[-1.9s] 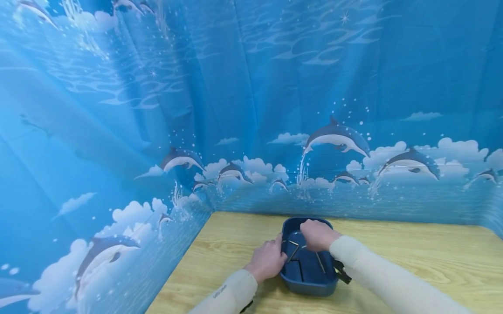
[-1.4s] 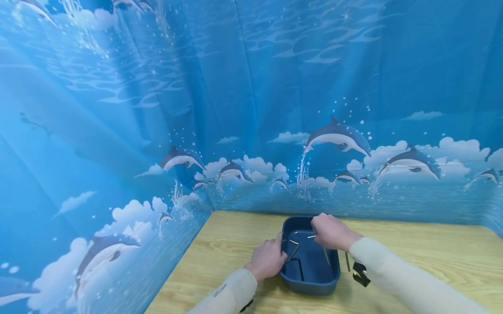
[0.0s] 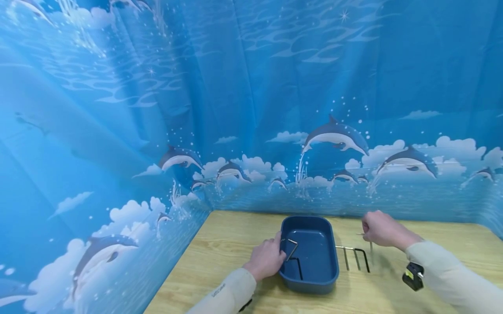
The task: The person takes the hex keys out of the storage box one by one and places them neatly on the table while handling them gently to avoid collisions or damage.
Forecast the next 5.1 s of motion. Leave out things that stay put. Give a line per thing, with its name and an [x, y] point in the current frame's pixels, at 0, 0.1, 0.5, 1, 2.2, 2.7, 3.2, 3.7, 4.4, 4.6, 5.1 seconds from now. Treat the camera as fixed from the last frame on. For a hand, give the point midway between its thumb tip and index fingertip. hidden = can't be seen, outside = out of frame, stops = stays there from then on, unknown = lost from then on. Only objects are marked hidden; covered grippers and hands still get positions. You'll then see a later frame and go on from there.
long silver hex key: [372, 249] [374, 251] [380, 258] [382, 263] [380, 264] [381, 264] [381, 264] [378, 259] stops
right hand: [368, 238] [369, 239] [377, 245] [378, 248] [376, 251] [376, 250] [374, 249] [359, 243] [325, 239] [313, 239] [298, 240]

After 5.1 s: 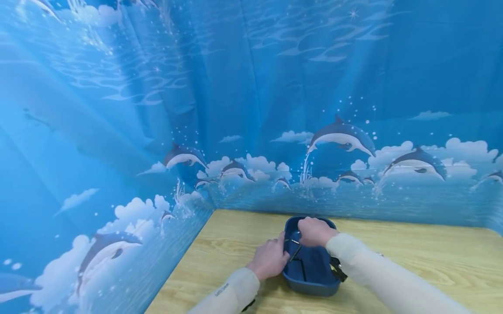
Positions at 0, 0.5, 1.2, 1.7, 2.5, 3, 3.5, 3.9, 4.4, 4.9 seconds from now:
black hex key: [303, 268] [303, 268] [303, 269] [303, 270] [304, 268] [308, 264] [317, 256] [328, 254] [346, 253] [368, 260]

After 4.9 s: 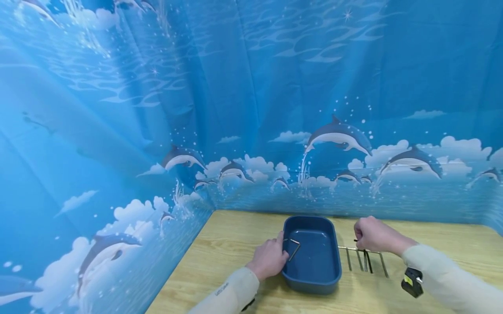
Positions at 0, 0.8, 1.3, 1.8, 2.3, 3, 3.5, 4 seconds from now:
black hex key: [365, 258] [393, 268] [398, 271] [397, 269] [396, 269] [391, 263] stops
right hand: [362, 245] [390, 253] [393, 255] [390, 253] [388, 250] [381, 248] [354, 239] [325, 232]

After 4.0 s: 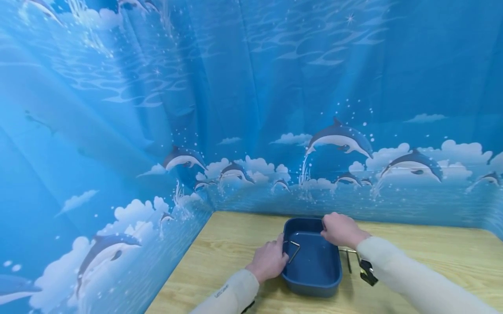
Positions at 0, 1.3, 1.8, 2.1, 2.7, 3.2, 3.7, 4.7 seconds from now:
silver hex key: [297, 250] [297, 250] [297, 250] [295, 251] [299, 254] [301, 253] [313, 251] hidden
right hand: [326, 234] [298, 238] [294, 241] [294, 242] [292, 244] [294, 242] [300, 237] unknown

